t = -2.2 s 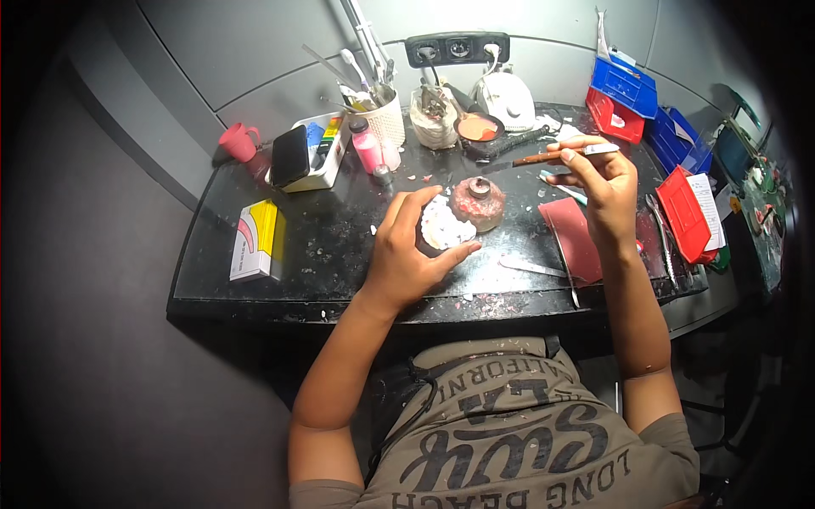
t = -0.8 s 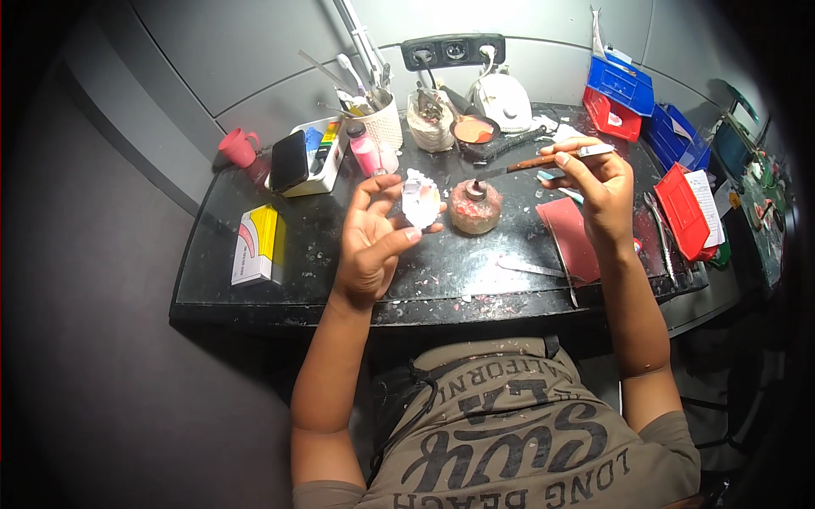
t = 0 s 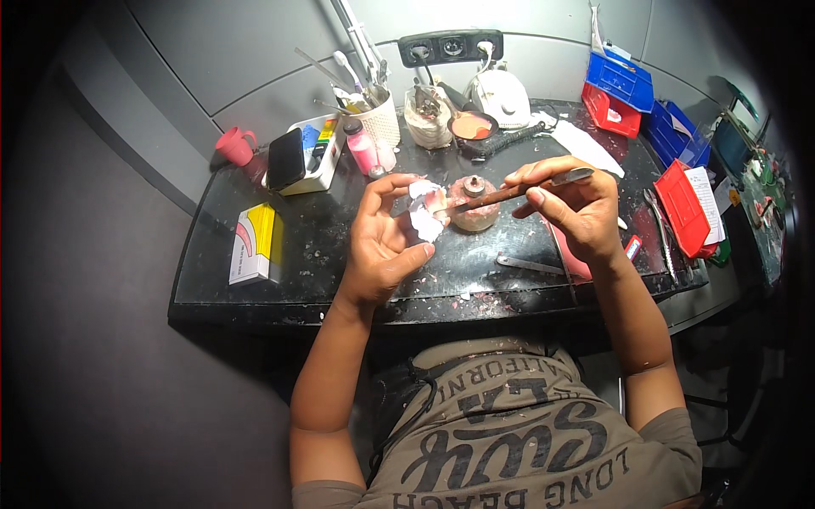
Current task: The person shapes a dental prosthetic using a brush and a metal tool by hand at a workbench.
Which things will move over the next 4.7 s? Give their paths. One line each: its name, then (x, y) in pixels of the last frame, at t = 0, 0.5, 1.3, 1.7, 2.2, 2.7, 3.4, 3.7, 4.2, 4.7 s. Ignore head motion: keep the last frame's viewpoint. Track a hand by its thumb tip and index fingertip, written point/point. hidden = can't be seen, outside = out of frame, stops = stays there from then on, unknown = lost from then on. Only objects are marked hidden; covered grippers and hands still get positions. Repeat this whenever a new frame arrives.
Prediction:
white dental cast with pink wax denture: (428, 210) (427, 210) (426, 208) (426, 206) (425, 204) (419, 199) (401, 189) (400, 187) (397, 177) (427, 183)
wax knife with wooden handle: (499, 195) (500, 193) (532, 163) (535, 158) (536, 159) (536, 162) (528, 178) (512, 201) (490, 227) (490, 230)
left hand: (432, 247)/(410, 173) (431, 248)/(409, 175) (433, 243)/(408, 178) (432, 238)/(408, 176) (434, 236)/(406, 173) (430, 231)/(399, 169) (372, 185)/(388, 157) (383, 194)/(392, 169) (398, 193)/(384, 157) (437, 211)/(420, 161)
right hand: (533, 191)/(527, 172) (535, 190)/(528, 171) (556, 153)/(549, 144) (557, 149)/(552, 143) (558, 149)/(552, 143) (555, 150)/(549, 145) (544, 155)/(540, 157) (514, 168)/(517, 181) (483, 192)/(494, 206) (480, 203)/(495, 214)

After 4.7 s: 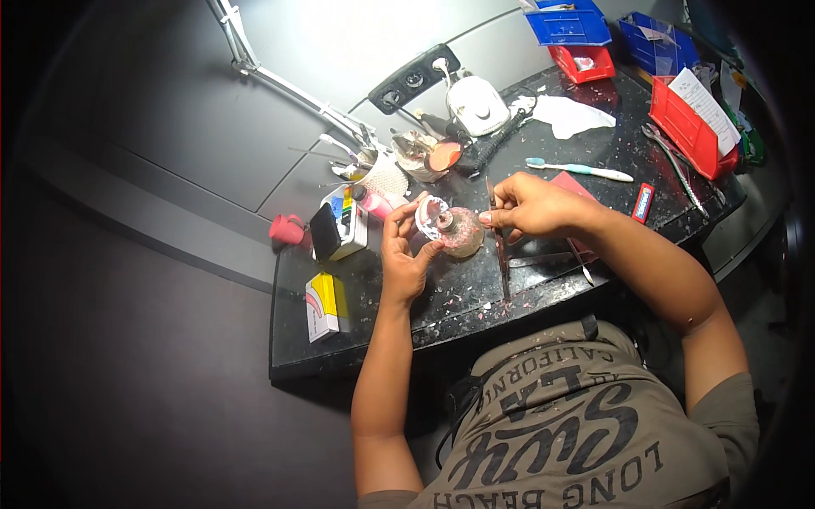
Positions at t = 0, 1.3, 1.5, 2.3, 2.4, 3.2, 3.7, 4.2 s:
white dental cast with pink wax denture: (430, 219) (390, 228) (390, 234) (396, 239) (396, 239) (395, 234) (404, 235) (401, 237)
wax knife with wooden handle: (499, 238) (507, 229) (507, 228) (509, 223) (509, 223) (509, 203) (508, 189) (509, 187)
left hand: (447, 239)/(418, 202) (357, 228)/(385, 216) (357, 227)/(388, 216) (362, 229)/(397, 223) (362, 229)/(398, 222) (368, 231)/(389, 219) (418, 252)/(391, 218) (416, 250)/(388, 216)
right hand: (480, 218)/(500, 221) (488, 205)/(505, 210) (490, 203)/(505, 208) (492, 198)/(504, 205) (492, 198)/(504, 206) (500, 183)/(510, 189) (508, 170)/(512, 172) (510, 168)/(512, 168)

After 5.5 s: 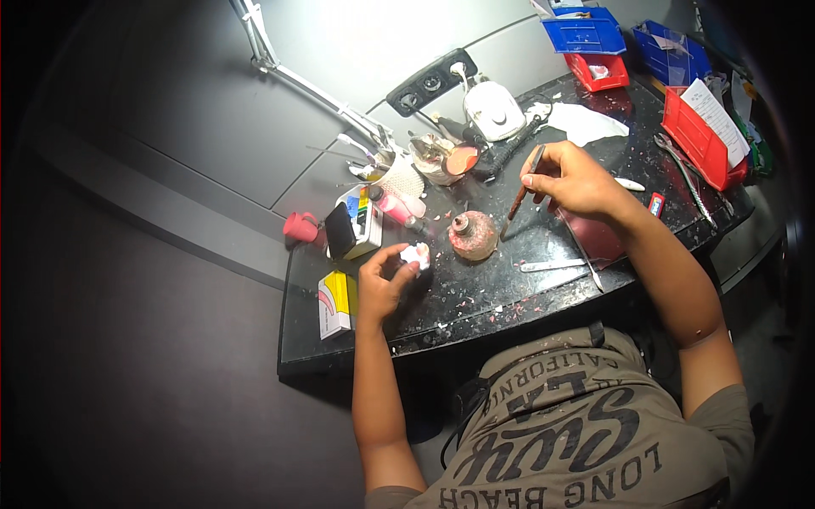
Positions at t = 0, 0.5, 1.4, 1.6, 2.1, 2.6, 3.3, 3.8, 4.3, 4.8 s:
white dental cast with pink wax denture: (416, 257) (396, 207) (431, 206) (434, 206) (433, 208) (413, 214) (440, 205) (432, 210) (440, 209) (408, 211)
wax knife with wooden handle: (522, 192) (524, 164) (524, 166) (524, 166) (524, 167) (523, 169) stops
left hand: (419, 264)/(407, 243) (369, 201)/(397, 189) (448, 226)/(412, 184) (450, 227)/(413, 184) (443, 231)/(414, 186) (372, 203)/(416, 192) (426, 195)/(431, 181) (393, 194)/(438, 191) (406, 192)/(442, 191) (389, 201)/(415, 206)
right hand: (523, 177)/(526, 179) (527, 149)/(528, 151) unknown

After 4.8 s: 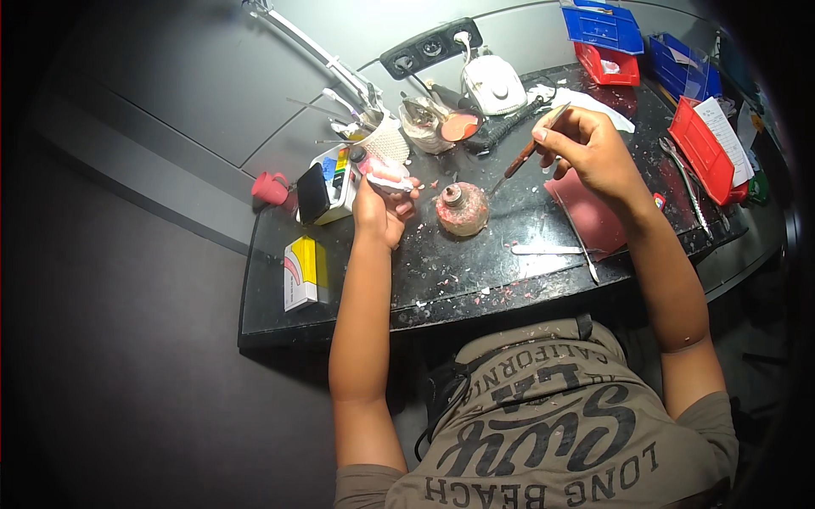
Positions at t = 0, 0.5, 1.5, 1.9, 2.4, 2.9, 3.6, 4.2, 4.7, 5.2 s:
white dental cast with pink wax denture: (390, 177) (415, 176) (392, 177) (410, 180) (430, 175) (419, 162) (385, 173) (421, 170) (433, 172) (398, 183)
left hand: (370, 164)/(399, 173) (376, 149)/(425, 167) (378, 166)/(401, 171) (378, 150)/(416, 176) (397, 149)/(421, 170) (394, 151)/(408, 158) (353, 163)/(390, 163) (389, 154)/(414, 174) (415, 162)/(415, 161) (365, 158)/(400, 171)

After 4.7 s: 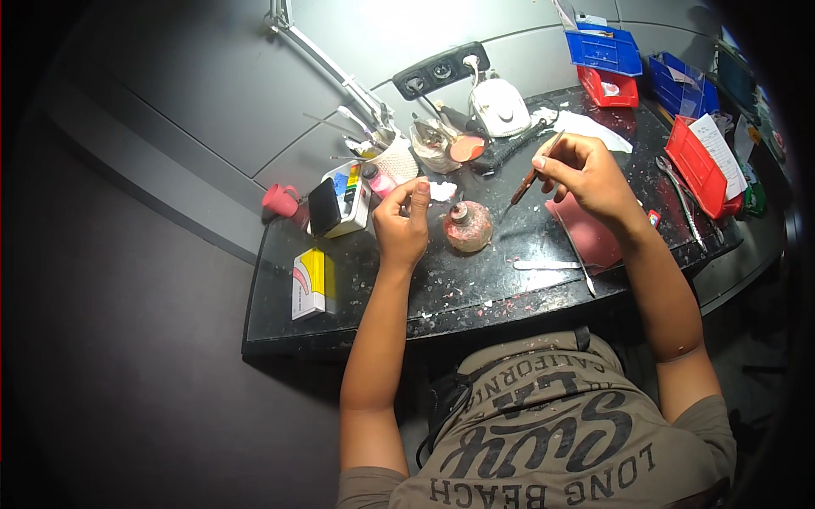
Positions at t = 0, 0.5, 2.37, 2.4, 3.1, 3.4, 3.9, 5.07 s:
white dental cast with pink wax denture: (441, 191) (407, 201) (425, 217) (425, 217) (424, 218) (424, 218) (424, 217) (422, 206)
wax knife with wooden handle: (530, 179) (528, 177) (478, 194) (478, 193) (478, 195) (477, 194) (498, 180) (493, 184)
left hand: (424, 181)/(424, 180) (377, 176)/(409, 189) (410, 186)/(425, 215) (410, 186)/(425, 216) (411, 187)/(425, 216) (411, 187)/(426, 216) (407, 187)/(425, 214) (401, 182)/(432, 198)
right hand: (536, 158)/(539, 164) (537, 156)/(539, 162) (502, 188)/(493, 177) (502, 187)/(493, 177) (503, 189)/(494, 179) (502, 189)/(493, 178) (514, 173)/(509, 166) (515, 180)/(507, 170)

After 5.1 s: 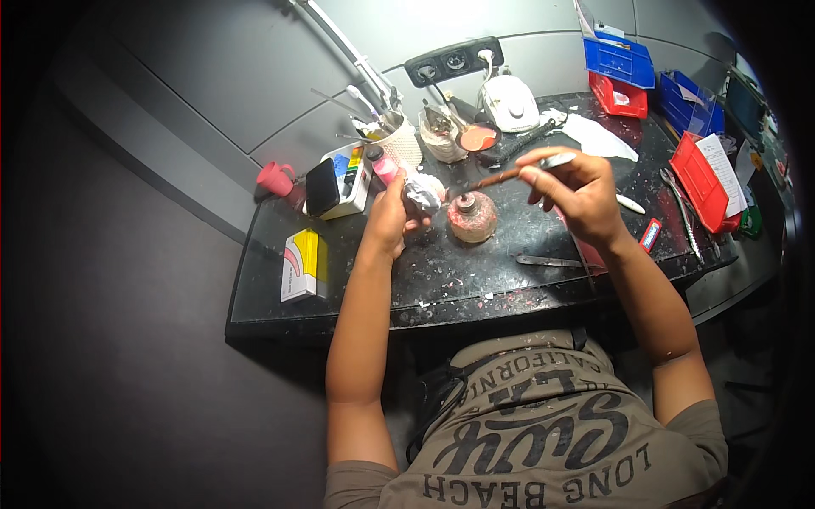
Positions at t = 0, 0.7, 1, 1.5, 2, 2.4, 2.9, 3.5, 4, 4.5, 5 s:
white dental cast with pink wax denture: (424, 193) (435, 177) (418, 179) (416, 188) (433, 186) (436, 183) (414, 191) (413, 196) (416, 195) (412, 190) (384, 196)
wax knife with wooden handle: (504, 176) (531, 144) (531, 145) (530, 148) (528, 152) (530, 152) (529, 154) (524, 168) (526, 171) (526, 172) (552, 184)
left hand: (404, 167)/(434, 187) (406, 150)/(440, 175) (388, 157)/(421, 170) (403, 163)/(424, 181) (415, 165)/(440, 181) (415, 159)/(443, 179) (407, 171)/(424, 195) (401, 169)/(416, 184) (395, 166)/(422, 180) (389, 165)/(413, 174) (360, 169)/(399, 177)
right hand: (527, 173)/(520, 163) (553, 141)/(548, 135) (555, 142)/(550, 137) (553, 144)/(548, 139) (550, 146)/(546, 141) (549, 147)/(544, 143) (552, 147)/(547, 143) (539, 157)/(536, 152) (536, 165)/(534, 157) (538, 166)/(535, 156) (575, 146)/(580, 132)

